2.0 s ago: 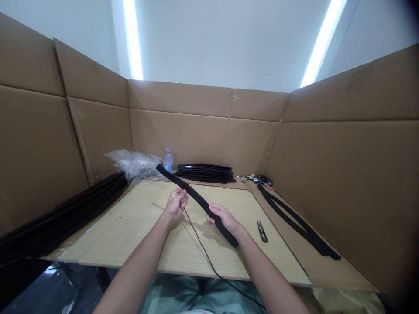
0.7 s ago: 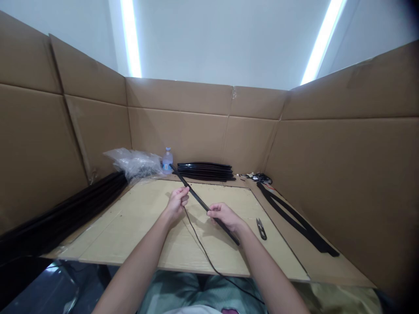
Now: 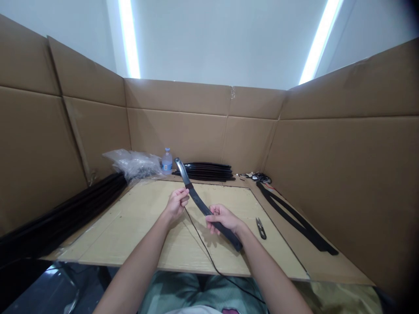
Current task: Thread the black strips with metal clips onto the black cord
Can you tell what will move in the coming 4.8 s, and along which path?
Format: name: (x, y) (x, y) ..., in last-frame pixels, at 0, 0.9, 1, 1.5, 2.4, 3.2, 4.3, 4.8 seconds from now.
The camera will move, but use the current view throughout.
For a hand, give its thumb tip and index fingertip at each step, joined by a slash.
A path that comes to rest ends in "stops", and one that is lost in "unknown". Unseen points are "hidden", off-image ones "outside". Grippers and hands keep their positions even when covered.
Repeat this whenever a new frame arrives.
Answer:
right hand: (206, 219)/(212, 215) (205, 209)/(207, 212) (206, 209)/(209, 211) (211, 203)/(213, 208) (210, 223)/(212, 221) (207, 208)/(208, 216) (207, 209)/(209, 215) (207, 217)/(213, 216)

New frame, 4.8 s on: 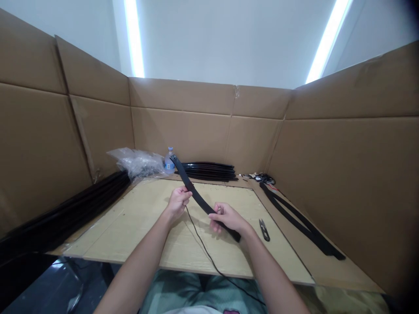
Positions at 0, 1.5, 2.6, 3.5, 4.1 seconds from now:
left hand: (194, 193)/(193, 190) (192, 190)/(188, 192) (196, 195)/(195, 193) (195, 191)/(190, 193) (200, 194)/(197, 198)
right hand: (209, 216)/(216, 215) (208, 211)/(214, 210) (209, 221)/(216, 216) (207, 207)/(205, 204) (206, 210)/(205, 201)

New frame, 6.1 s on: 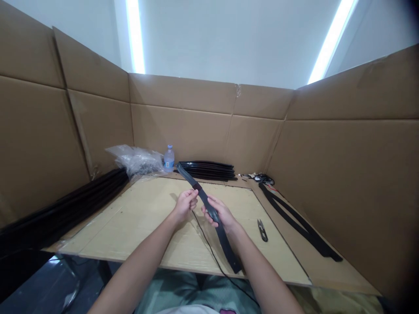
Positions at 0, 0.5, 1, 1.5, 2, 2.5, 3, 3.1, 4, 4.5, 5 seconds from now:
curved black strip: (204, 198) (199, 194) (196, 196) (196, 197) (195, 194) (197, 191) (197, 192) (197, 192) (198, 197) (200, 194) (194, 193)
black cord: (211, 251) (208, 249) (206, 249) stops
left hand: (198, 191)/(194, 198) (189, 184)/(187, 190) (191, 187)/(186, 190) (189, 188)/(185, 191) (190, 188)/(185, 190) (191, 188)/(186, 192) (192, 187)/(188, 193) (192, 187)/(188, 193) (190, 187)/(186, 195) (198, 188)/(191, 193) (189, 188)/(183, 194)
right hand: (208, 199)/(204, 197) (208, 205)/(202, 196) (206, 214)/(202, 200) (208, 215)/(201, 206) (206, 210)/(202, 204) (206, 211)/(213, 210) (210, 203)/(212, 207) (209, 205)/(210, 204) (208, 218)/(213, 214) (209, 215)/(212, 209) (203, 215)/(205, 209)

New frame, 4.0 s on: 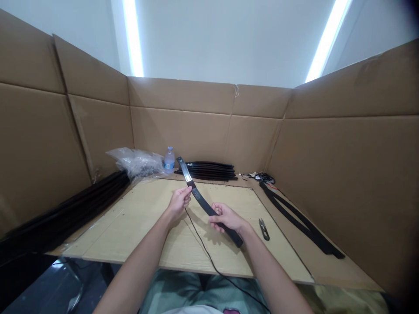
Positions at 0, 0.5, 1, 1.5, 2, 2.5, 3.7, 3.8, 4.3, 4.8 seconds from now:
right hand: (209, 218)/(214, 214) (211, 215)/(214, 209) (204, 215)/(206, 209) (206, 211)/(204, 209) (203, 221)/(207, 217) (207, 208)/(208, 214) (206, 211)/(208, 210) (205, 214)/(205, 210) (202, 220)/(201, 217) (205, 209)/(205, 218)

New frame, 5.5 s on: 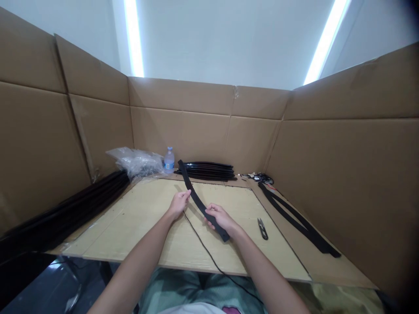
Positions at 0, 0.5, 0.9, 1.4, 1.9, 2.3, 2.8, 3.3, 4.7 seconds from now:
right hand: (205, 210)/(209, 212) (204, 214)/(204, 210) (201, 217)/(204, 213) (206, 207)/(207, 208) (203, 213)/(205, 216) (201, 219)/(208, 214) (206, 208)/(206, 208) (202, 213)/(209, 212) (202, 213)/(206, 211)

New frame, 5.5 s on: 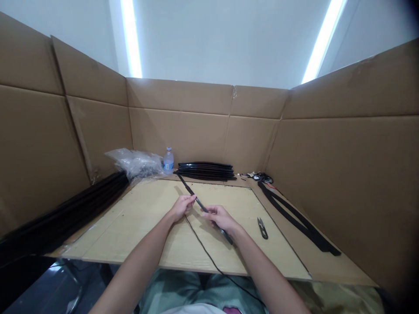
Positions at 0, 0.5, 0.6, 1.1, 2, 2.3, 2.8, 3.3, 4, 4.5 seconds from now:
right hand: (202, 215)/(202, 212) (202, 213)/(205, 212) (203, 212)/(205, 212) (203, 213)/(206, 214) (205, 211)/(208, 208) (203, 213)/(206, 207) (205, 208)/(203, 202) (203, 214)/(205, 208) (203, 213)/(206, 211) (204, 210)/(204, 206)

